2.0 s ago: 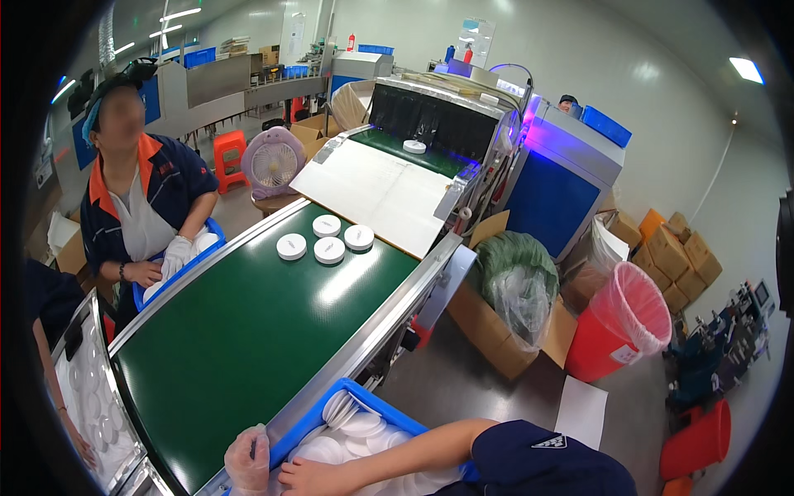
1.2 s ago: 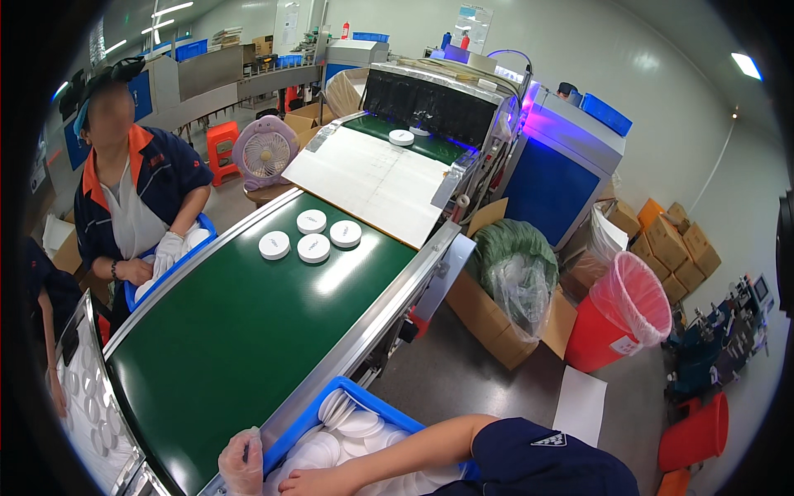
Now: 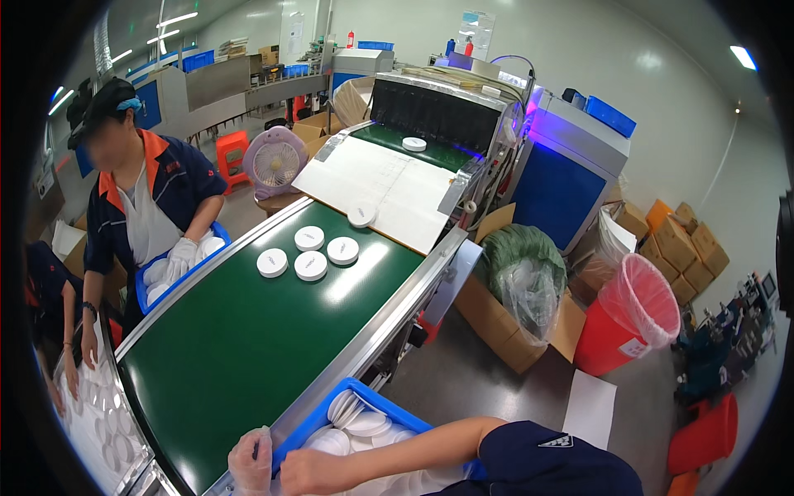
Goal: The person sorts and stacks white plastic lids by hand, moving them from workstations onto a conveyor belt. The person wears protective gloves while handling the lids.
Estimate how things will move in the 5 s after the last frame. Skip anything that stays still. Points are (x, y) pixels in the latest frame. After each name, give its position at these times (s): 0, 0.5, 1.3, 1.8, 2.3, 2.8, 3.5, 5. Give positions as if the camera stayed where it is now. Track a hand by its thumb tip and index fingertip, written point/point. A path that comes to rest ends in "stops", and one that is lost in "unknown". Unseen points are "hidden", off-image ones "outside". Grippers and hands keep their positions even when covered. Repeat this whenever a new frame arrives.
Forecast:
white plastic lid: (310, 265) (297, 272) (251, 398) (227, 404) (220, 434) (235, 445) (234, 436) hidden
white plastic lid: (342, 250) (342, 250) (342, 250) (342, 250) (342, 250) (342, 250) (342, 250) (293, 308)
thin white liner disc: hidden (317, 276) (230, 383) (229, 388) (225, 431) (244, 444) (248, 425) hidden
left hand: (262, 440)/(261, 439) (270, 448)/(262, 437) (271, 399)/(238, 372) (201, 398)/(217, 381) (240, 435)/(214, 417) (236, 438)/(235, 432) (273, 433)/(258, 422) (307, 316)/(279, 290)
right hand: outside/(297, 492) (319, 260)/(321, 265) (238, 367)/(242, 368) (236, 378)/(240, 378) (245, 423)/(227, 412) (250, 424)/(240, 414) (256, 406)/(250, 405) outside

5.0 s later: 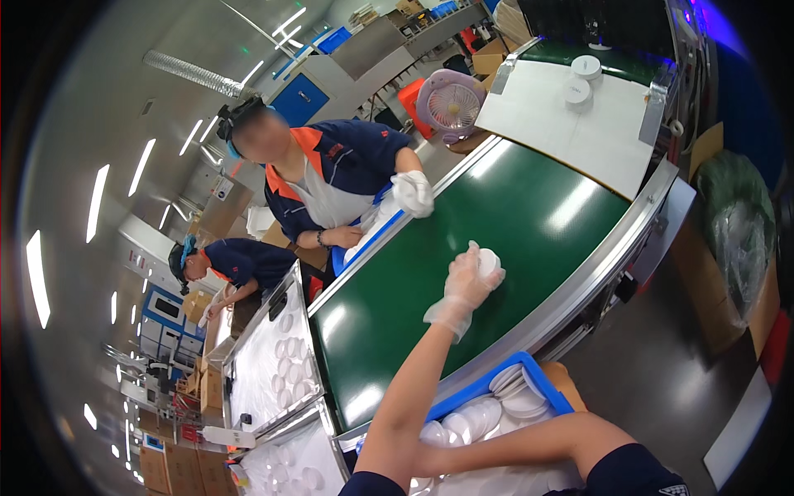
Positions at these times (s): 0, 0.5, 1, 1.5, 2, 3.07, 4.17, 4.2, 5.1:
white plastic lid: (485, 263) (379, 378) (384, 383) (369, 382) (389, 388) (369, 383) (318, 456) stops
white plastic lid: (576, 92) (576, 92) (576, 92) (576, 92) (576, 92) (576, 92) (384, 375) (379, 376) (404, 385)
thin white liner disc: hidden hidden hidden (395, 454) (391, 387) (369, 382) hidden hidden hidden
left hand: (497, 273)/(469, 245) (369, 379)/(378, 364) (381, 385)/(385, 364) (347, 382)/(374, 363) (397, 388)/(392, 371) (386, 393)/(377, 393) (377, 381)/(374, 372) (368, 379)/(367, 372) (388, 380)/(389, 370)
right hand: (383, 465)/(371, 452) (415, 460)/(416, 453) (422, 463)/(420, 455) (397, 434)/(399, 433) (403, 378)/(407, 377) (419, 347)/(424, 340) (399, 410)/(396, 408) (408, 429)/(402, 418) (430, 456)/(428, 447)

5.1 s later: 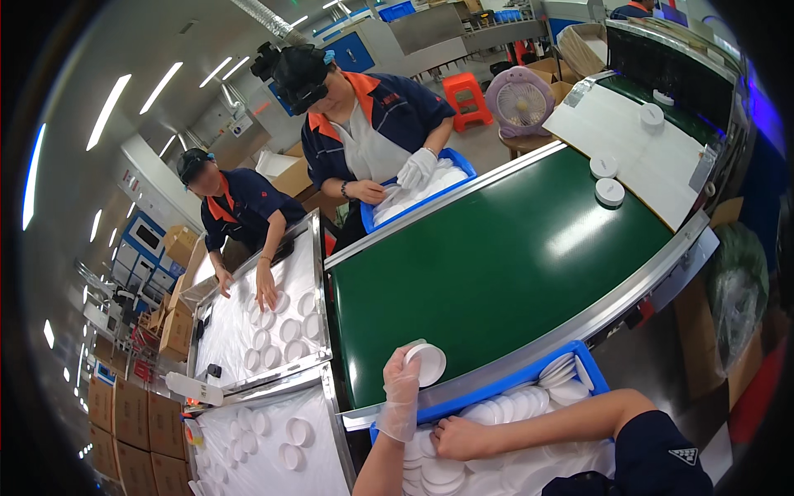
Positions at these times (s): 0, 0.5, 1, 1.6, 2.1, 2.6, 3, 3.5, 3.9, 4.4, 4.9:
white plastic lid: (290, 456) (290, 456) (290, 456) (290, 456) (290, 456) (290, 456) (290, 456) outside stops
white plastic lid: (424, 365) (426, 362) (414, 363) (427, 370) (432, 359) (383, 360) (316, 418) (280, 484) stops
white plastic lid: (609, 191) (609, 191) (609, 191) (609, 191) (609, 191) (609, 191) (581, 200) (507, 339) (346, 446) (371, 404) (371, 397)
thin white liner disc: hidden hidden (401, 366) (414, 365) (421, 358) (378, 360) (318, 416) hidden hidden hidden hidden
left hand: (417, 356)/(419, 345) (417, 355)/(417, 345) (404, 363)/(409, 348) (416, 363)/(414, 346) (423, 363)/(404, 335) (395, 375)/(387, 377) (331, 422)/(326, 420) (278, 469)/(266, 471) (410, 368)/(407, 361) (421, 355)/(417, 345) (416, 354)/(419, 346)
right hand: (445, 447)/(443, 437) (440, 453)/(445, 443) (413, 408)/(415, 404) (433, 361)/(431, 346) (440, 361)/(435, 341) (461, 327)/(465, 326) (578, 205)/(594, 182) (540, 324)/(531, 287) (438, 362)/(420, 382) (459, 440)/(446, 430) (461, 339)/(459, 341)

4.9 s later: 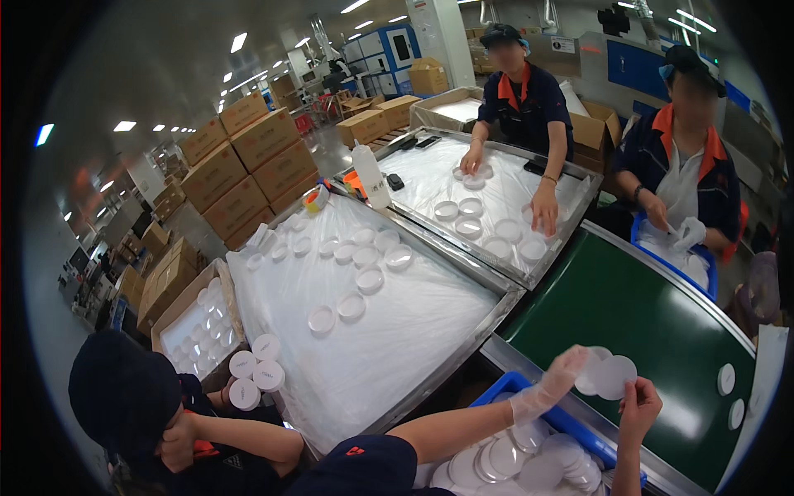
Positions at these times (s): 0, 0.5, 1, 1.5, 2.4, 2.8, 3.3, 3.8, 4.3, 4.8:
white plastic lid: (591, 370) (587, 382) (584, 398) (584, 389) (481, 291) (382, 313) stops
thin white liner disc: (614, 377) (588, 384) (583, 399) (578, 389) hidden hidden hidden hidden hidden hidden
thin white liner disc: hidden hidden hidden hidden hidden hidden hidden (580, 405) (607, 376) (600, 381)
left hand: (587, 361)/(593, 358) (593, 371)/(595, 362) (592, 385)/(595, 380) (572, 375)/(579, 368) (487, 304)/(484, 285) (413, 313)/(397, 291) (607, 392)/(612, 372) (610, 371)/(606, 377) (605, 377)/(598, 381) (604, 364)/(599, 370)
right hand: (623, 389)/(621, 389) (610, 392)/(614, 374) (601, 395)/(601, 389) (598, 392)/(604, 380) (517, 439)/(525, 423) (514, 441)/(522, 427) (519, 423)/(525, 419) (606, 396)/(603, 402) (621, 375)/(616, 383) (610, 381)/(607, 388)

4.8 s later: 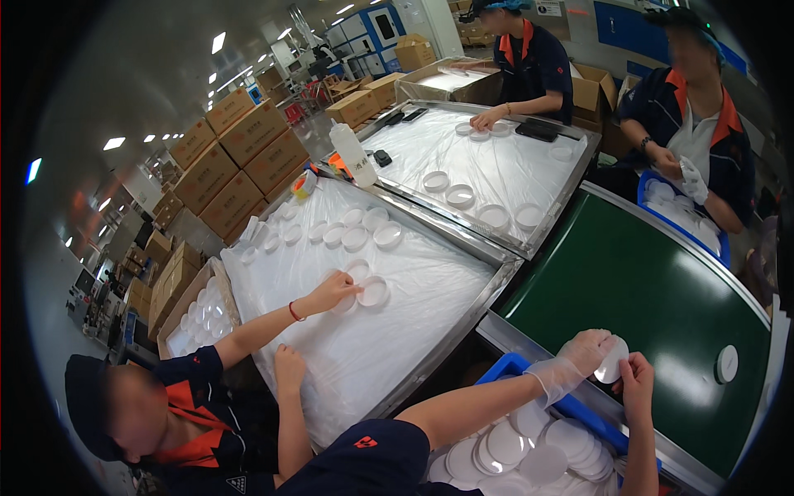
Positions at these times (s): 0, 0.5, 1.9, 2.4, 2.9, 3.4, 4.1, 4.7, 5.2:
thin white liner disc: (610, 360) (605, 370) (608, 371) (625, 344) (617, 345) (618, 353) (615, 358) stops

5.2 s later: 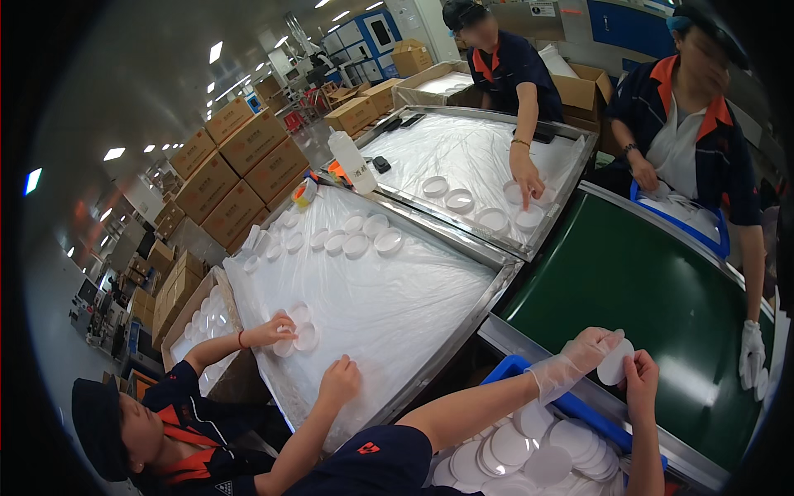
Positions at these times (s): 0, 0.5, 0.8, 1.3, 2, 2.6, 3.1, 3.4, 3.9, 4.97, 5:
white plastic lid: hidden hidden hidden hidden (724, 382) (656, 366) (638, 383) (635, 384) (650, 374) hidden hidden
thin white liner disc: (615, 361) (611, 360) (611, 366) (678, 350) (719, 362) (665, 365) (605, 357) (594, 364) (609, 347) hidden hidden
left hand: (620, 330)/(622, 350) (618, 344)/(616, 353) (617, 341)/(616, 351) (600, 339)/(596, 355) (586, 346)/(595, 326) (635, 364)/(630, 326) (607, 337)/(609, 332) (603, 348)/(602, 339) (590, 368)/(593, 361) (468, 276)/(471, 258) (476, 278)/(480, 259)
right hand: (628, 355)/(625, 365) (625, 354)/(622, 363) (622, 361)/(620, 369) (692, 352)/(686, 361) (723, 359)/(720, 363) (677, 368)/(672, 369) (624, 366)/(634, 350) (612, 370)/(621, 351) (622, 365)/(634, 349) (499, 404)/(507, 398) (500, 405)/(507, 399)

